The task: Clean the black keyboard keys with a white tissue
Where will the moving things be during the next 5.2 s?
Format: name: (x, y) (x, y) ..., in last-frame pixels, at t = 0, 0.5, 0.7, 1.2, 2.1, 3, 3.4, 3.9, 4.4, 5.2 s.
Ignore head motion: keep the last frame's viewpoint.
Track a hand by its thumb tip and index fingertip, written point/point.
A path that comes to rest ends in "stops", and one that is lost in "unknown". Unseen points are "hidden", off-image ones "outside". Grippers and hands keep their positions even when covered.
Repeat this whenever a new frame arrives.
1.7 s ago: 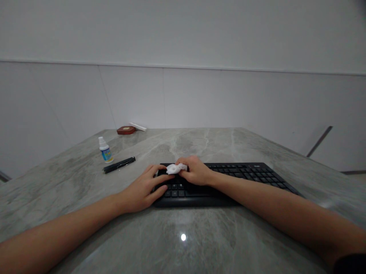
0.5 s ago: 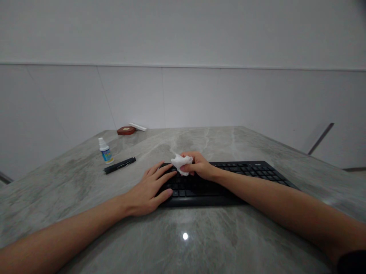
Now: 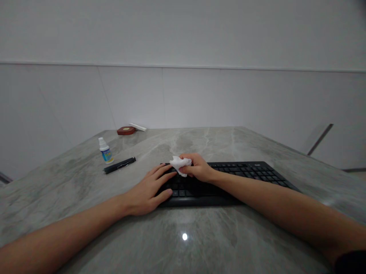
crumpled white tissue: (180, 164) (180, 164) (180, 164) (181, 161) (187, 152) (181, 167) (182, 169) (184, 167) stops
left hand: (171, 192)/(178, 175) (171, 191)/(178, 175) (171, 191)/(178, 175) (171, 191)/(179, 175) (172, 193)/(180, 176) (172, 199)/(184, 182) stops
right hand: (180, 171)/(182, 170) (180, 171)/(182, 170) (181, 171)/(182, 170) (181, 168)/(182, 167) (186, 160)/(188, 159) (186, 170)/(182, 170) (187, 171)/(181, 170) (188, 170)/(184, 170) (191, 169)/(187, 170) (189, 171)/(184, 167)

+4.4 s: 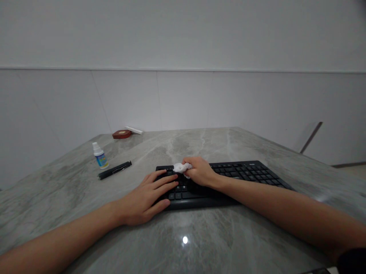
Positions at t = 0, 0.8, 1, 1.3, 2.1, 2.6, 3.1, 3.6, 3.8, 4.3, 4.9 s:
crumpled white tissue: (182, 167) (182, 168) (180, 171) (180, 173) (185, 159) (183, 168) (181, 172) (182, 171) (181, 173) (184, 164) (181, 167)
right hand: (187, 171)/(183, 172) (185, 173)/(180, 169) (185, 175)/(178, 169) (187, 177)/(179, 172) (182, 166)/(185, 164) (183, 174)/(185, 175) (183, 176)/(183, 175) (183, 174)/(184, 173) (185, 175)/(183, 175) (183, 172)/(186, 171) (182, 172)/(184, 173)

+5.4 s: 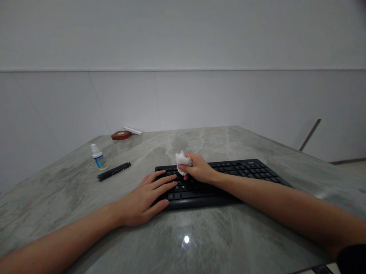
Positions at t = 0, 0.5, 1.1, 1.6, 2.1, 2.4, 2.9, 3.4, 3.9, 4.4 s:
crumpled white tissue: (183, 161) (183, 161) (182, 161) (182, 161) (182, 162) (181, 164) (180, 169) (179, 167) (185, 157) (185, 157)
right hand: (179, 167)/(181, 167) (179, 167)/(181, 167) (177, 166)/(179, 165) (177, 166)/(179, 165) (177, 167)/(180, 166) (177, 168)/(180, 168) (184, 174)/(184, 175) (180, 172)/(180, 173) (182, 164)/(182, 160) (183, 163)/(184, 164)

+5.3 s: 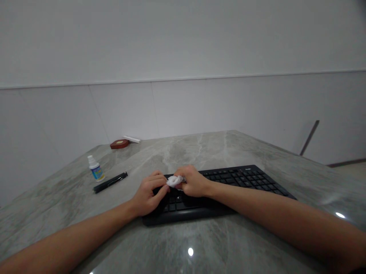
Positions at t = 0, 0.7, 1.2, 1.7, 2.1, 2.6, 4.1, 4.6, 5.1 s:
crumpled white tissue: (175, 181) (179, 170) (185, 171) (182, 181) (178, 182) (177, 182) (180, 177) (179, 180) (179, 177)
left hand: (170, 186)/(170, 195) (171, 186)/(174, 192) (172, 189)/(178, 189) stops
right hand: (179, 185)/(177, 186) (180, 177)/(179, 179) (183, 176)/(184, 172) (180, 182)/(185, 184) (183, 183)/(177, 181) (183, 186)/(175, 181) (187, 181)/(180, 177) stops

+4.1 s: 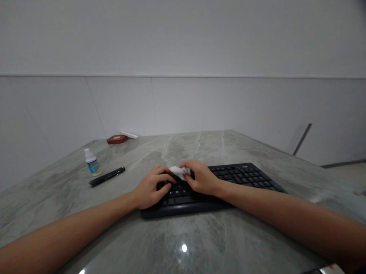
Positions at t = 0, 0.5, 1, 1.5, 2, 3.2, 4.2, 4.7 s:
crumpled white tissue: (179, 172) (178, 175) (178, 171) (177, 174) (178, 171) (182, 168) (187, 174) (188, 168)
left hand: (171, 184)/(177, 185) (171, 184)/(177, 185) (171, 185)/(177, 185) (171, 184)/(177, 185) (171, 184)/(177, 185) (169, 185)/(179, 166) (171, 187)/(179, 188) (170, 187)/(182, 181)
right hand: (186, 176)/(179, 172) (185, 178)/(177, 174) (185, 175)/(178, 171) (184, 178)/(178, 174) (185, 176)/(178, 171) (182, 175)/(180, 152) (187, 179)/(184, 172) (186, 172)/(187, 164)

